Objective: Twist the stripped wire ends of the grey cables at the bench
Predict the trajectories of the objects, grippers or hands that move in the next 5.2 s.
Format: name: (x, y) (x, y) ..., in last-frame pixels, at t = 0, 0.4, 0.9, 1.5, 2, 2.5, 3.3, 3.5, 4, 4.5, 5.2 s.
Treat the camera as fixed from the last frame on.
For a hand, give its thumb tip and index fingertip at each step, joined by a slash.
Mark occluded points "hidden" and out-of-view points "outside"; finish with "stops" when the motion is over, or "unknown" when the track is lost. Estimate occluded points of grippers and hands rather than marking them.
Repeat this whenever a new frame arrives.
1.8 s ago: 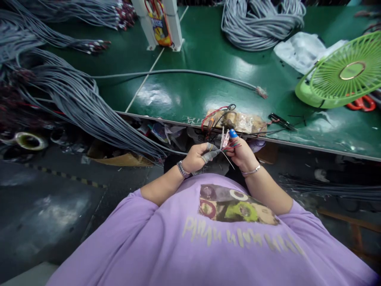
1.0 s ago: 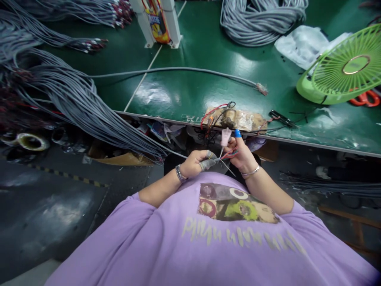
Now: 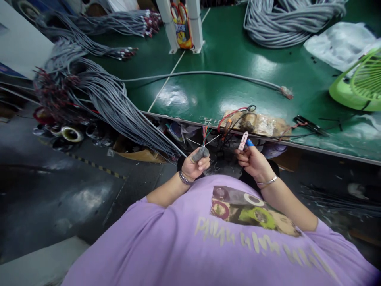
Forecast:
grey cable with stripped wire ends: (180, 151) (188, 156) (192, 155) (190, 158) (185, 148) hidden hidden hidden hidden hidden hidden
grey cable with stripped wire ends: (202, 72) (202, 72) (202, 72) (202, 72) (202, 72) (202, 72) (200, 97) (176, 123) (164, 134) (166, 136) (169, 135)
left hand: (203, 147)/(205, 157) (228, 166)/(226, 164) (232, 167)/(230, 167) (225, 174)/(224, 174) (218, 164)/(221, 159) (229, 107)/(232, 104) (274, 92)/(267, 99) (234, 152)/(233, 155) (217, 157)/(215, 162) (221, 160)/(217, 164) (223, 154)/(218, 154)
right hand: (245, 138)/(241, 149) (243, 137)/(241, 145) (251, 126)/(241, 140) (256, 132)/(246, 147) (268, 141)/(264, 151) unknown

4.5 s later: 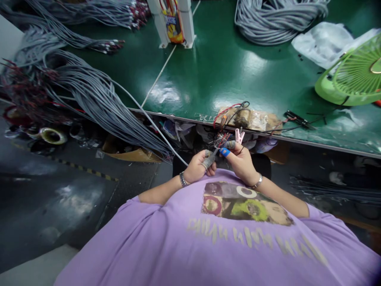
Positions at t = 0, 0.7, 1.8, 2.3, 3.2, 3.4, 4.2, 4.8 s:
grey cable with stripped wire ends: (161, 133) (164, 133) (157, 139) (152, 136) (158, 140) (154, 137) (163, 153) (163, 155)
left hand: (217, 156)/(213, 160) (219, 150)/(214, 150) (210, 154)/(208, 159) (197, 140)/(198, 147) (205, 149)/(201, 154) (189, 137)/(187, 142) (210, 158)/(209, 155) (209, 154)/(207, 154)
right hand: (221, 150)/(222, 150) (222, 152)/(224, 152) (215, 146)/(220, 146) (209, 166)/(205, 166) (217, 158)/(217, 161) (215, 167)/(219, 172) (220, 153)/(220, 139) (227, 151)/(226, 147)

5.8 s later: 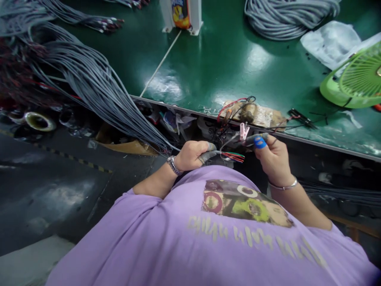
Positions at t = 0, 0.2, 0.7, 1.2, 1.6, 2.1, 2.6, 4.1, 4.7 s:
grey cable with stripped wire ends: (168, 144) (176, 143) (182, 142) (189, 138) (189, 139) (188, 142) (189, 140) (187, 136) (188, 136)
left hand: (213, 155)/(214, 152) (223, 160)/(222, 156) (230, 159)/(227, 161) (239, 141)/(235, 144) (238, 140)/(232, 145) (240, 145)/(233, 147) (239, 150)/(232, 153) (235, 143)/(231, 146) (236, 147)/(229, 150)
right hand: (255, 141)/(246, 146) (235, 158)/(234, 158) (274, 130)/(270, 141) (251, 121)/(240, 136) (250, 116)/(239, 132) (250, 115)/(238, 130) (252, 121)/(237, 134) (246, 119)/(238, 130) (254, 122)/(237, 135)

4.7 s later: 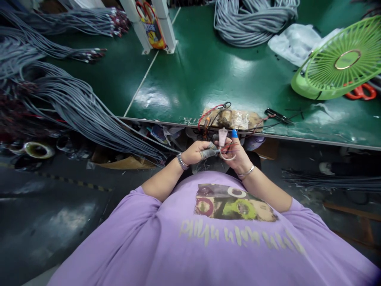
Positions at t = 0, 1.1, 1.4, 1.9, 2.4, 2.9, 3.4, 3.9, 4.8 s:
grey cable with stripped wire ends: (170, 149) (163, 152) (171, 147) (173, 146) (174, 148) (175, 147) (170, 150) (172, 146) (173, 150)
left hand: (217, 153)/(214, 156) (208, 159)/(207, 154) (217, 151)/(213, 148) (220, 150)/(214, 148) (223, 155)/(216, 153) (221, 160)/(217, 158) (210, 174)/(208, 171) (217, 153)/(214, 149) (210, 173)/(209, 170)
right hand: (232, 126)/(220, 140) (222, 142)/(223, 149) (230, 127)/(226, 143) (228, 123)/(222, 140) (227, 120)/(219, 135) (231, 124)/(220, 138) (231, 128)/(222, 142) (227, 125)/(224, 141) (232, 128)/(223, 143)

